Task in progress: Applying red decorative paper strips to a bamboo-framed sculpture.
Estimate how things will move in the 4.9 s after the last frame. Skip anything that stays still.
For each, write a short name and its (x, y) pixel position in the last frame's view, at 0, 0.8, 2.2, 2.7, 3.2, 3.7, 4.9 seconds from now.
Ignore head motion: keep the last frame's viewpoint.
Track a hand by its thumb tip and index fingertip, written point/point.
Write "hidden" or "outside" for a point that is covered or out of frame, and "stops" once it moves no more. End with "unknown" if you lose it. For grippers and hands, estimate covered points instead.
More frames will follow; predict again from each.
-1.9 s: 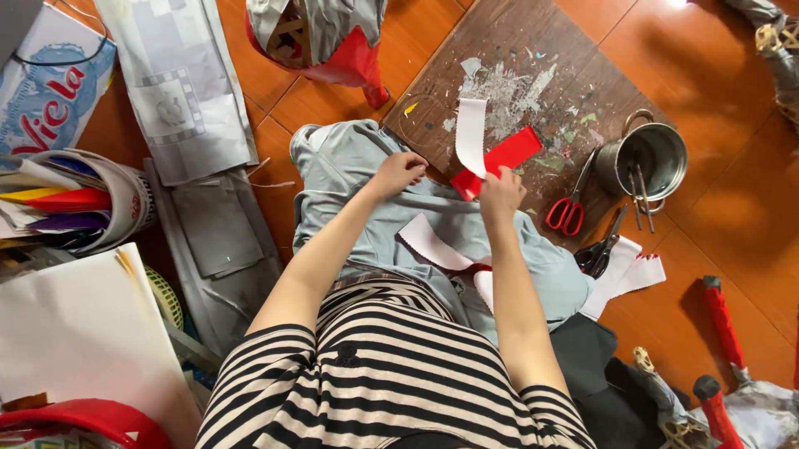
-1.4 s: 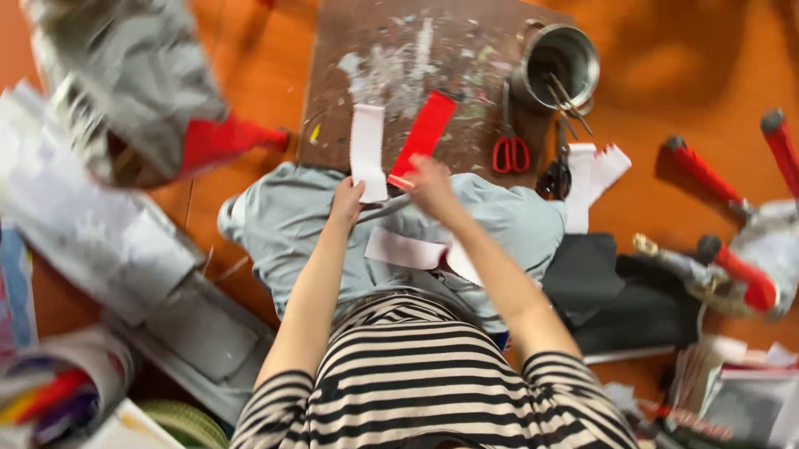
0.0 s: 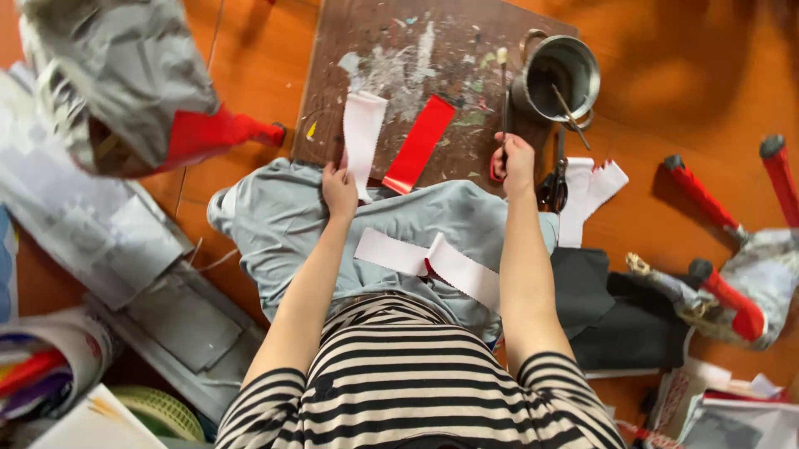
red paper strip with white back: (362, 141) (346, 152) (351, 146) (352, 147) (377, 142) (383, 165) (271, 208)
red paper strip with white back: hidden (351, 115) (366, 114) (368, 114) (376, 142) stops
wooden glue stick: (504, 102) (343, 149) (351, 123) (441, 109) (515, 98) (537, 93) (537, 93)
left hand: (349, 171)/(347, 168) (348, 181)/(349, 174) (348, 172)/(360, 167) (349, 169)/(363, 167) (356, 143)/(373, 133) (359, 166)/(381, 159) (220, 232)/(213, 223)
right hand: (506, 136)/(495, 137) (374, 178)/(360, 160) (377, 152)/(366, 138) (416, 125)/(414, 107) (540, 120)/(535, 112) (461, 164)/(463, 143) (351, 183)/(342, 178)

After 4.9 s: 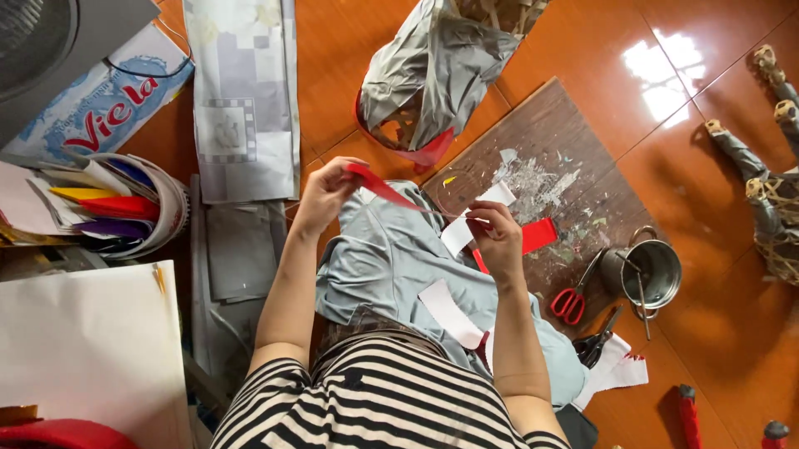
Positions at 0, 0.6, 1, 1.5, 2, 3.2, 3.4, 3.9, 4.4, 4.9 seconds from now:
red paper strip with white back: (392, 193) (391, 152) (384, 153) (389, 152) (387, 156) (395, 110) stops
left hand: (360, 178)/(364, 169) (340, 83)/(353, 79) (356, 79)/(363, 88) (356, 80)/(361, 87) (353, 84)/(369, 76) (333, 77)/(339, 57) (333, 103)/(329, 84) (415, 102)/(416, 89) (453, 81)/(451, 70) (387, 146)/(381, 142)
right hand: (468, 222)/(469, 214) (448, 170)/(448, 165) (455, 156)/(451, 146) (459, 145)/(455, 147) (458, 135)/(474, 117) (454, 149)/(481, 128) (445, 189)/(459, 175) (418, 192)/(445, 178) (431, 198)/(452, 180) (431, 206)/(463, 181)

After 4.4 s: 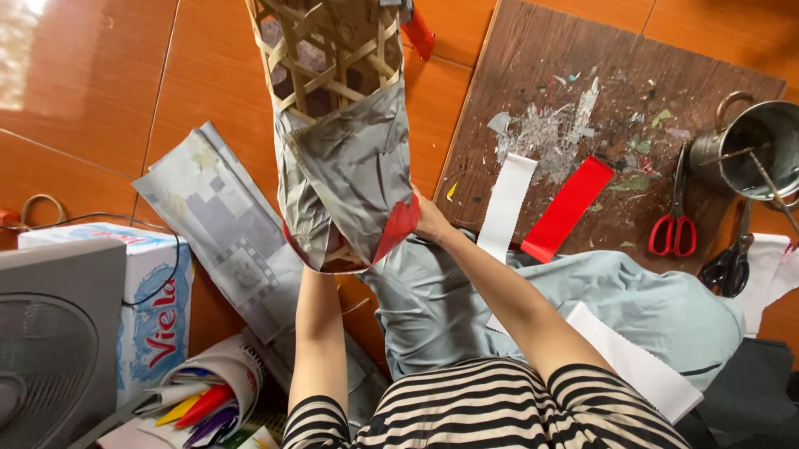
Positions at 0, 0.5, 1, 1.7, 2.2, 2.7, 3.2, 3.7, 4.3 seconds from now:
red paper strip with white back: (507, 206) (507, 206) (507, 206) (502, 217) (481, 219) (456, 226) (421, 223) (413, 213) (421, 213)
wooden glue stick: (728, 155) (728, 155) (728, 155) (728, 155) (683, 191) (642, 169) (437, 217) (428, 255) (454, 293)
left hand: (303, 125)/(294, 116) (325, 202)/(318, 202) (401, 223)/(397, 215) (446, 220)/(444, 213) (441, 221)/(443, 209) (442, 220)/(445, 213) (442, 227)/(445, 218) (441, 220)/(450, 214) (434, 216)/(449, 209)
right hand: (392, 217)/(399, 180) (402, 217)/(409, 173) (463, 229)/(462, 218) (663, 124)/(650, 121) (645, 210)/(660, 191) (623, 204)/(619, 194) (482, 219)/(473, 206) (484, 256)/(475, 246) (507, 298)/(497, 287)

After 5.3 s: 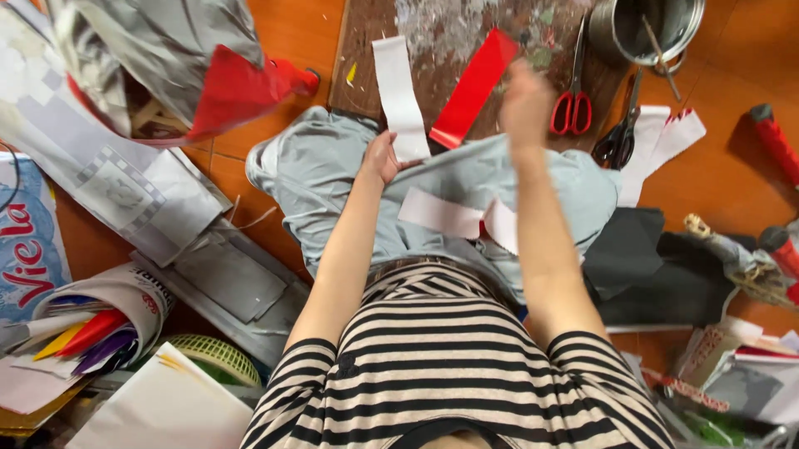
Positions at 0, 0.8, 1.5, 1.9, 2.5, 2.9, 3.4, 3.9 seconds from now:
red paper strip with white back: (399, 100) (421, 83) (415, 70) (425, 100) (449, 108) (454, 148) (341, 149) (193, 196)
left hand: (395, 130)/(411, 123) (399, 112)/(417, 105) (399, 81)/(421, 74) (401, 72)/(426, 64) (394, 27)/(422, 37) (428, 87)/(438, 61) (322, 129)/(311, 124) (153, 150)/(172, 140)
right hand: (521, 81)/(515, 71) (458, 144)/(454, 139) (453, 122)/(452, 100) (445, 133)/(440, 115) (473, 82)/(481, 78) (464, 97)/(475, 88) (435, 91)/(432, 77) (391, 78)/(382, 75)

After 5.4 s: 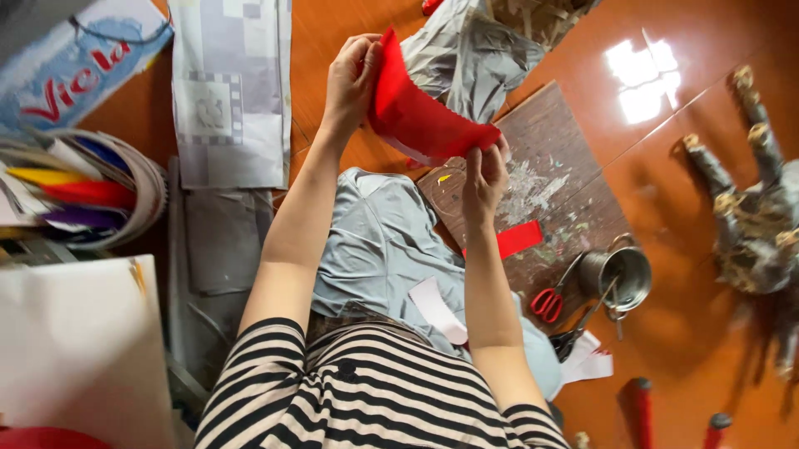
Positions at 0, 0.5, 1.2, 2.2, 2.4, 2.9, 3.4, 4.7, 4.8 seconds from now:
red paper strip with white back: (424, 120) (426, 112) (437, 105) (446, 100) stops
red paper strip with white back: (512, 239) (512, 239) (512, 239) (512, 239) (524, 240) (540, 247) (527, 243) (496, 223) (493, 223)
left hand: (378, 44)/(381, 47) (373, 32)/(372, 49) (361, 26)/(373, 10) (368, 135)/(368, 130) (432, 223)/(434, 214) (445, 243)/(454, 235) (455, 237)/(459, 227) (436, 223)/(440, 219) (436, 224)/(440, 221)
right hand: (474, 146)/(469, 141) (454, 124)/(475, 112) (460, 131)/(493, 109) (457, 225)/(465, 216) (452, 250)/(456, 241) (462, 258)/(467, 251) (568, 274)/(590, 267) (529, 273)/(523, 266) (499, 266)/(497, 256)

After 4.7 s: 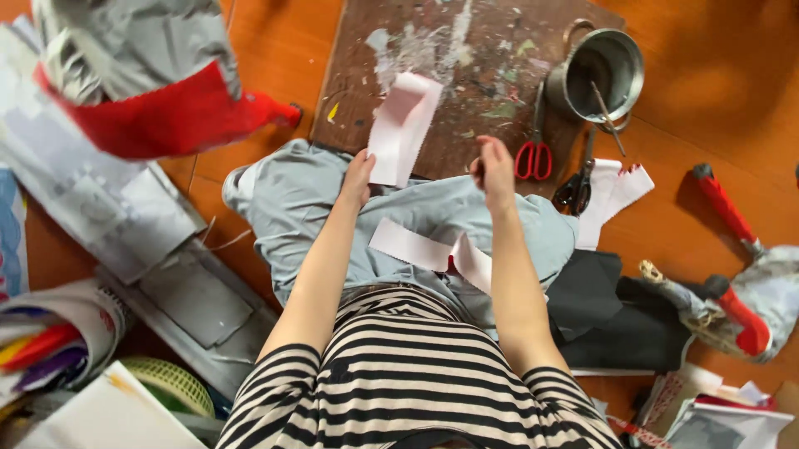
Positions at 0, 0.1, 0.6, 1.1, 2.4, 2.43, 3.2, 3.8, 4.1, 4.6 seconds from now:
red paper strip with white back: (402, 128) (401, 131) (393, 133) (387, 122) (398, 130) (397, 131) (413, 123) (438, 123) (383, 152) (27, 86)
red paper strip with white back: hidden hidden hidden (411, 103) (378, 135) (376, 135) (405, 94) (395, 123) stops
wooden glue stick: hidden hidden (398, 111) (405, 189) (539, 100) (541, 90) (583, 105) stops
left hand: (375, 153)/(380, 145) (376, 155)/(381, 147) (374, 161)/(383, 160) (374, 149)/(389, 150) (377, 168)/(392, 170) (376, 168)/(391, 170) (382, 138)/(390, 140) (426, 140)/(429, 116) (338, 167)/(335, 155) outside
right hand: (487, 145)/(477, 142) (448, 161)/(442, 151) (424, 152)/(417, 129) (426, 228)/(421, 211) (510, 136)/(516, 118) (526, 133)/(534, 117) (455, 142)/(454, 137) (451, 154)/(458, 130) (392, 142)/(390, 123) (214, 52)/(198, 49)

